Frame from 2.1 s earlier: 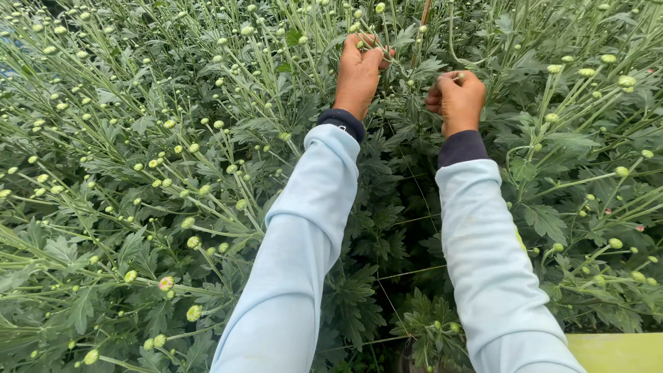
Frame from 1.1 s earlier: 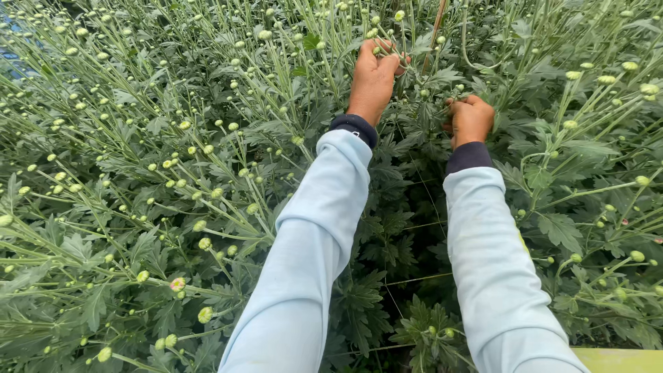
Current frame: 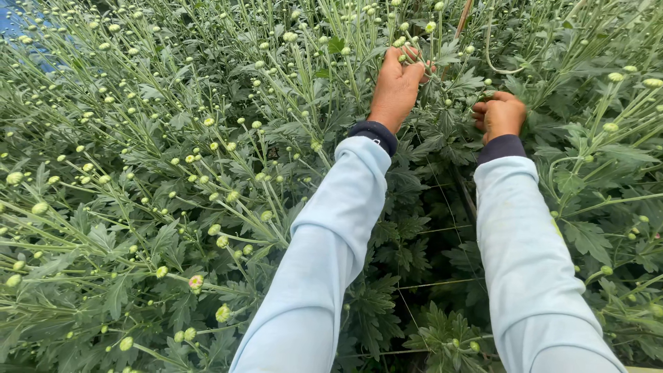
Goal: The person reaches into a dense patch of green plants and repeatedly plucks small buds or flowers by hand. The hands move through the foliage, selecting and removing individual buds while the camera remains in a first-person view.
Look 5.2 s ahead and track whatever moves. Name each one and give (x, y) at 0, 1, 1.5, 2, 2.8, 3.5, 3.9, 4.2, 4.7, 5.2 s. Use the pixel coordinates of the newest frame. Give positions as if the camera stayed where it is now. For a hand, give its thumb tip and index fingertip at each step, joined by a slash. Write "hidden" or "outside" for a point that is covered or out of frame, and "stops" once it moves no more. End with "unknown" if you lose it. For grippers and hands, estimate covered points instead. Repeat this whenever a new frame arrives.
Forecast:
leafy chrysanthemum stem with buds: (435, 73) (440, 77) (438, 78) (437, 76) (435, 71) (448, 76) (450, 80) (450, 78) (455, 78) (464, 75)
left hand: (419, 64)/(418, 56) (423, 71)/(422, 61) (422, 72)/(421, 63) (421, 69)/(419, 62) (420, 63)/(414, 60) (438, 74)/(429, 72) (440, 77)/(432, 74) (439, 76)/(430, 74) (447, 76)/(435, 74) (455, 72)/(445, 71)
right hand: (492, 110)/(490, 92) (481, 107)/(492, 94) (476, 102)/(482, 92) (477, 117)/(484, 106) (470, 137)/(463, 142) (457, 93)/(460, 87) (455, 86)/(459, 87) (460, 96)/(460, 87) (461, 97)/(466, 87) (463, 147)/(460, 148)

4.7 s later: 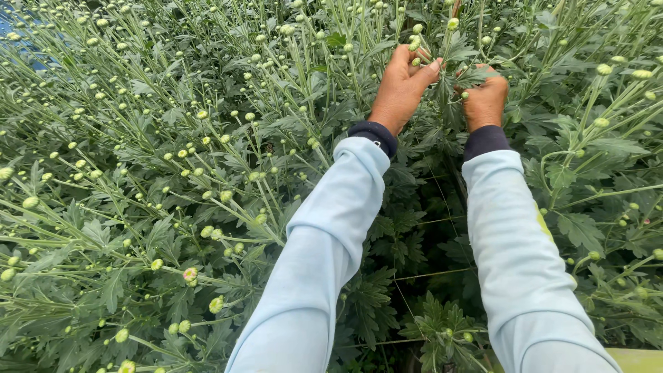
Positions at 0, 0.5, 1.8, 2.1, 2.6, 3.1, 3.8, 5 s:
leafy chrysanthemum stem with buds: (445, 65) (457, 61) (460, 68) (476, 68) (534, 94) (515, 105) (521, 101) (565, 66)
left hand: (437, 64)/(426, 62) (445, 59)/(436, 58) (449, 62)/(436, 60) (463, 69)/(452, 59) (445, 89)/(444, 93) (457, 87)/(455, 92) (449, 82)/(444, 92) (501, 61)/(502, 73)
right hand: (453, 86)/(458, 76) (456, 136)/(453, 137) (450, 124)/(455, 134) (447, 109)/(466, 111) (495, 117)/(503, 103) (484, 133)/(484, 143) (486, 133)/(488, 131) (453, 135)/(454, 115)

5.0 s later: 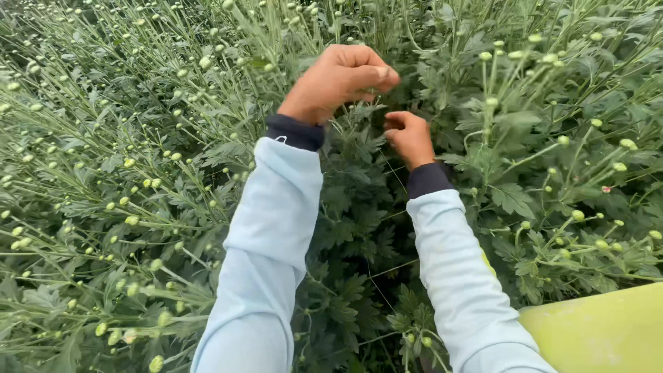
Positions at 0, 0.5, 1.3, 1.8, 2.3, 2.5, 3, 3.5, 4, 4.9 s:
branching chrysanthemum stem with buds: hidden (363, 104) (363, 104) (395, 103) (387, 124) (383, 126) (378, 135) (376, 141) (376, 140) (370, 145)
left hand: (387, 71)/(393, 80) (337, 144)/(334, 154) (368, 98)/(333, 71) (397, 106)/(389, 110) (390, 122)/(374, 132) (388, 129)/(375, 137) (385, 136)/(357, 145) (381, 139)/(374, 144) (384, 138)/(374, 145) (381, 147)/(381, 123)
right hand: (387, 134)/(386, 116) (387, 141)/(393, 144) (400, 161)/(396, 147) (412, 155)/(414, 144) (403, 166)/(403, 153) (408, 157)/(408, 162) (403, 166)/(404, 163) (403, 184)/(401, 162) (381, 186)/(389, 174) (373, 200)/(377, 185)

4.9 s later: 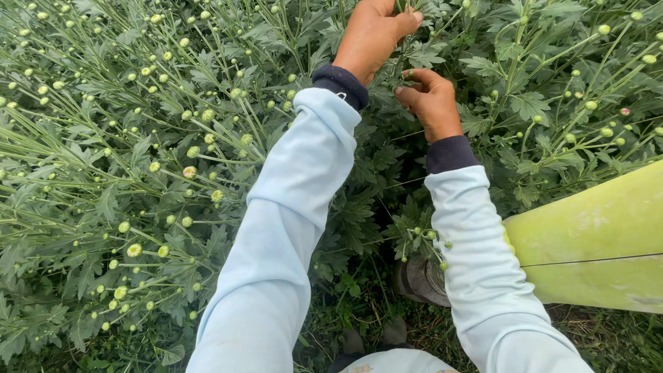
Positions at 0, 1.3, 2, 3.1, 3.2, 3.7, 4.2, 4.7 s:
branching chrysanthemum stem with buds: (408, 15) (415, 27) (429, 46) (418, 56) (418, 55) (417, 42) (438, 23) (464, 29)
left hand: (419, 19)/outside (420, 31)/(406, 39) (422, 56)/(421, 54) (390, 87)/(405, 85) (389, 85)/(405, 83) (397, 79)/(411, 70) (421, 78)/(445, 38) (385, 107)/(393, 95)
right hand: (398, 91)/(403, 78) (446, 63)/(444, 48) (444, 68)/(443, 45) (415, 25)/(422, 31) (421, 45)/(423, 41) (474, 37)/(461, 1) (419, 49)/(431, 24) (449, 38)/(473, 20)

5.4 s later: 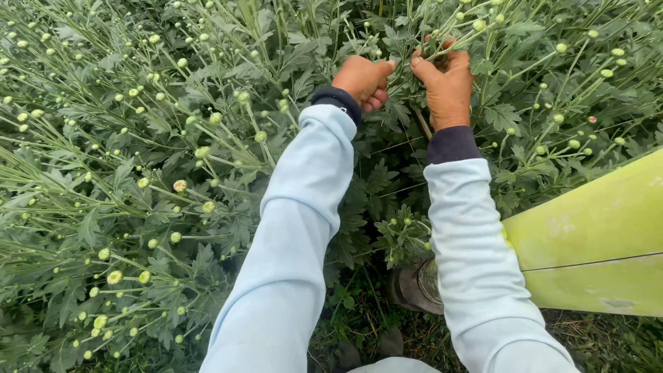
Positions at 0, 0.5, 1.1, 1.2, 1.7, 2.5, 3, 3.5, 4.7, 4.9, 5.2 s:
branching chrysanthemum stem with buds: (433, 50) (436, 52) (440, 48) (439, 48) (441, 46) (435, 51) (434, 48) (434, 48) (432, 41) (414, 38) (395, 32)
left hand: (394, 62)/(383, 85) (372, 86)/(372, 96) (375, 41)/(373, 51) (377, 43)/(379, 52) (371, 62)/(373, 62) (362, 45)/(364, 40) (379, 22)/(369, 34) (381, 28)/(377, 38) (354, 50)/(359, 34) (388, 53)/(394, 35) (387, 44)/(390, 35)
right hand: (417, 60)/(437, 45) (419, 60)/(440, 48) (418, 64)/(434, 49) (417, 64)/(432, 52) (421, 61)/(444, 42) (414, 65)/(433, 46) (414, 63)/(431, 44) (414, 63)/(433, 45) (411, 60)/(431, 39) (400, 51)/(415, 38) (401, 61)/(429, 19)

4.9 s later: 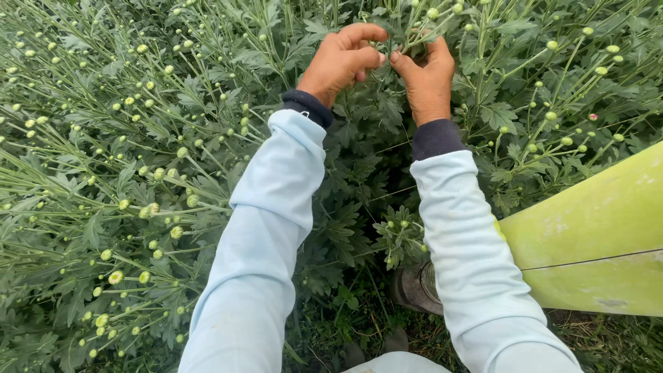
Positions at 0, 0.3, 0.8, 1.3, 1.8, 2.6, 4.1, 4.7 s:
branching chrysanthemum stem with buds: (406, 41) (387, 36) (370, 38) (372, 38) (368, 41) (376, 61) (381, 65) (379, 57)
left hand: (380, 58)/(386, 39) (380, 48)/(383, 39) (358, 47)/(354, 48) (361, 52)/(362, 45) (364, 55)/(363, 54) (374, 73)/(371, 67) (377, 79)/(356, 78) (386, 73)/(372, 79)
right hand: (393, 55)/(407, 42) (395, 64)/(421, 22) (411, 61)/(416, 40) (397, 61)/(408, 37) (420, 54)/(427, 47) (389, 75)/(388, 75) (402, 76)/(404, 75) (374, 59)/(375, 58)

